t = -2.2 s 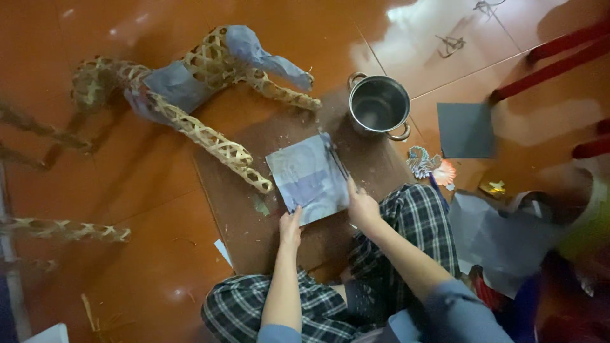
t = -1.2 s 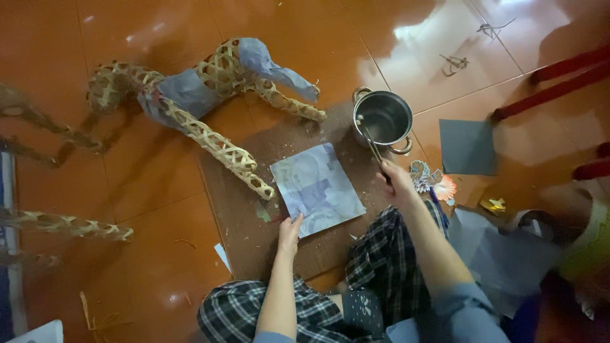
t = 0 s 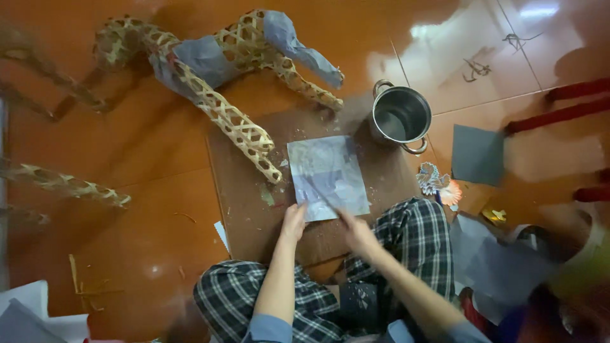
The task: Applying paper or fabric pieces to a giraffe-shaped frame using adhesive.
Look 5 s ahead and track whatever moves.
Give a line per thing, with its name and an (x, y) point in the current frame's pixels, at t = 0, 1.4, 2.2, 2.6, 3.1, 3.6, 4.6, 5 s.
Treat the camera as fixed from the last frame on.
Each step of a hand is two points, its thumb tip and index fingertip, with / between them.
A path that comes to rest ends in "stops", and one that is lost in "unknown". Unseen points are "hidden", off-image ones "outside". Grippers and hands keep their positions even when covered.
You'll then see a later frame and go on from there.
woven bamboo giraffe frame partly covered in paper: (212, 59) (212, 59) (225, 56) (240, 83) (280, 158) (265, 151) (259, 137) (265, 138)
square blue-grey paper piece: (327, 177) (331, 182) (336, 189) (367, 218) (426, 320) (305, 254) (266, 197) (271, 207)
pair of dark chopsticks: (322, 195) (415, 135) stops
left hand: (307, 199)/(307, 201) (314, 212)/(310, 223) (232, 140)/(239, 138) (268, 157)/(270, 148) (335, 272)/(332, 255) (264, 265)/(267, 263) (230, 157)/(225, 143) (238, 158)/(229, 139)
right hand: (344, 226)/(333, 206) (352, 221)/(349, 202) (344, 216)/(342, 213) (403, 232)/(400, 226) (426, 299)/(433, 298) (260, 192)/(268, 193) (229, 147)/(226, 136) (238, 180)/(247, 161)

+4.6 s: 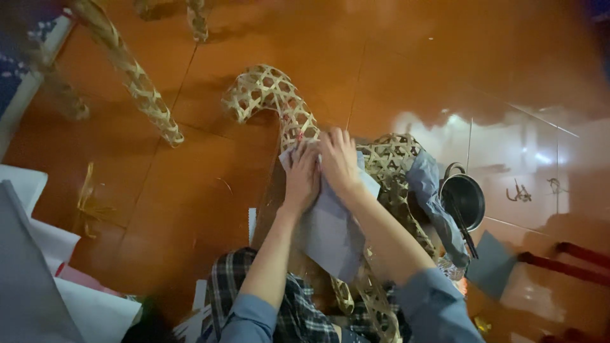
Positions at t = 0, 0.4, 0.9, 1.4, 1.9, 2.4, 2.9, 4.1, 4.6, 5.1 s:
woven bamboo giraffe frame partly covered in paper: (353, 162) (355, 165) (355, 163) (354, 165) (358, 168) (357, 166) (364, 172) (362, 176) (366, 178) (379, 113)
square blue-grey paper piece: (329, 219) (323, 229) (326, 225) (324, 209) (325, 212) (327, 211) (322, 198) (308, 192) (321, 200) (363, 145)
left hand: (319, 165)/(320, 150) (314, 166)/(318, 146) (315, 168)/(306, 155) (326, 176)/(314, 161) (331, 178)/(313, 157) (329, 177)/(311, 158) (334, 215)/(348, 219) (335, 194)/(332, 193) (300, 200)/(314, 196) (322, 280)/(315, 248)
right hand: (318, 154)/(322, 144) (314, 191)/(325, 175) (318, 182)/(321, 177) (326, 186)/(323, 177) (363, 226)/(328, 233) (353, 199)/(333, 201) (339, 206)/(336, 183) (382, 299)/(359, 280) (411, 327)/(373, 279) (466, 313)/(416, 268)

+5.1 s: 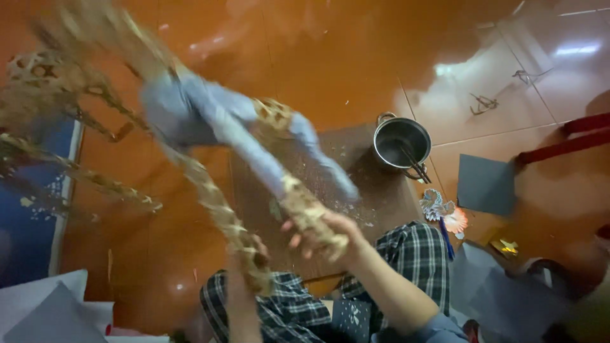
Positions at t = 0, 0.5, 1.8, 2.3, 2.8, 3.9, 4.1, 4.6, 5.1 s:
woven bamboo giraffe frame partly covered in paper: (217, 112) (195, 120) (216, 131) stops
square blue-grey paper piece: (238, 138) (258, 153) (264, 152) stops
long folded blue-grey patterned paper: (52, 319) (52, 319) (52, 319) outside (199, 322) (298, 252) (309, 247) (421, 275) (411, 266)
left hand: (240, 247)/(239, 228) (241, 177)/(238, 168) outside outside (291, 313)/(296, 305) (325, 305)/(313, 275) (285, 280)/(282, 255) (315, 270)/(318, 254) (315, 267)/(319, 262)
right hand: (323, 216)/(291, 204) (335, 238)/(332, 234) (331, 255)/(337, 251) (334, 253)/(337, 248) (299, 306)/(300, 296) (345, 250)/(343, 244) (372, 249)/(370, 241) (517, 295)/(514, 295) outside

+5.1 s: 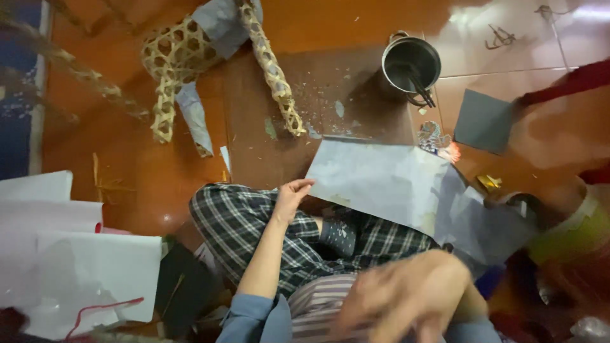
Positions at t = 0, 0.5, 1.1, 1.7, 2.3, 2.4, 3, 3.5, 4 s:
long folded blue-grey patterned paper: (405, 189) (391, 189) (357, 171) (367, 166) (389, 178) (392, 181) (413, 187) (464, 196) (445, 197)
long grey paper sheet with purple band: hidden hidden hidden hidden hidden hidden hidden (355, 185) (305, 180)
left hand: (311, 187)/(315, 183) (316, 192)/(315, 179) (318, 186)/(316, 177) (316, 181)/(317, 176) (311, 184)/(314, 180) (309, 183)/(313, 180) (293, 183)/(295, 173) (330, 211)/(334, 192) (247, 189)/(242, 182)
right hand: (378, 335)/(336, 302) (296, 234)/(301, 232) (325, 195)/(325, 196) (330, 189)/(330, 184) (323, 196)/(326, 198) (322, 196)/(328, 198) (331, 181)/(329, 182) (299, 202)/(296, 189) (304, 211)/(297, 206)

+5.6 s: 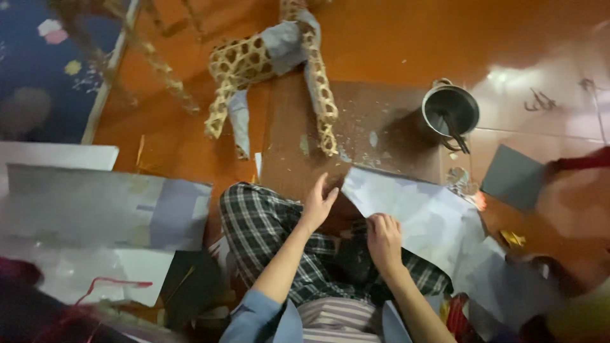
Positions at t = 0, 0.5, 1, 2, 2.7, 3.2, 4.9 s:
left hand: (332, 185)/(328, 175) (343, 198)/(340, 192) (355, 210)/(344, 192) (350, 223)/(342, 210) (354, 216)/(348, 204) (347, 220)/(347, 211) outside
right hand: (366, 221)/(368, 223) (354, 224)/(355, 223) (358, 221)/(356, 223) (350, 225)/(354, 219) stops

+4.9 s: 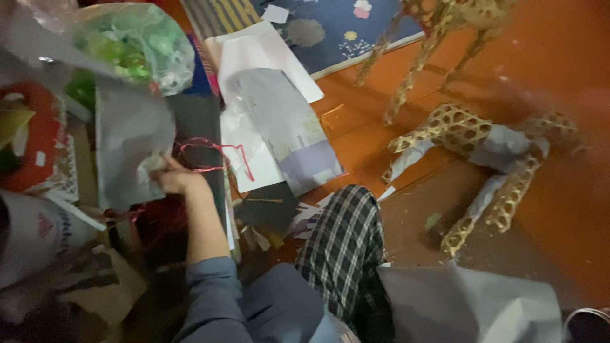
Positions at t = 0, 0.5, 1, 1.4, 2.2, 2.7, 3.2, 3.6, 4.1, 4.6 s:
long folded blue-grey patterned paper: hidden hidden outside (404, 302) (383, 310) (378, 307) outside outside outside outside
long grey paper sheet: (129, 138) (117, 159) (143, 183) hidden hidden hidden hidden hidden hidden hidden
left hand: (165, 154)/(155, 171) (134, 179)/(135, 167) (310, 182)/(315, 184) (443, 266)/(467, 291) (500, 295)/(497, 330) (453, 301)/(444, 314) (481, 301)/(519, 294) (505, 326)/(500, 320) (490, 335)/outside (464, 320)/(452, 316)

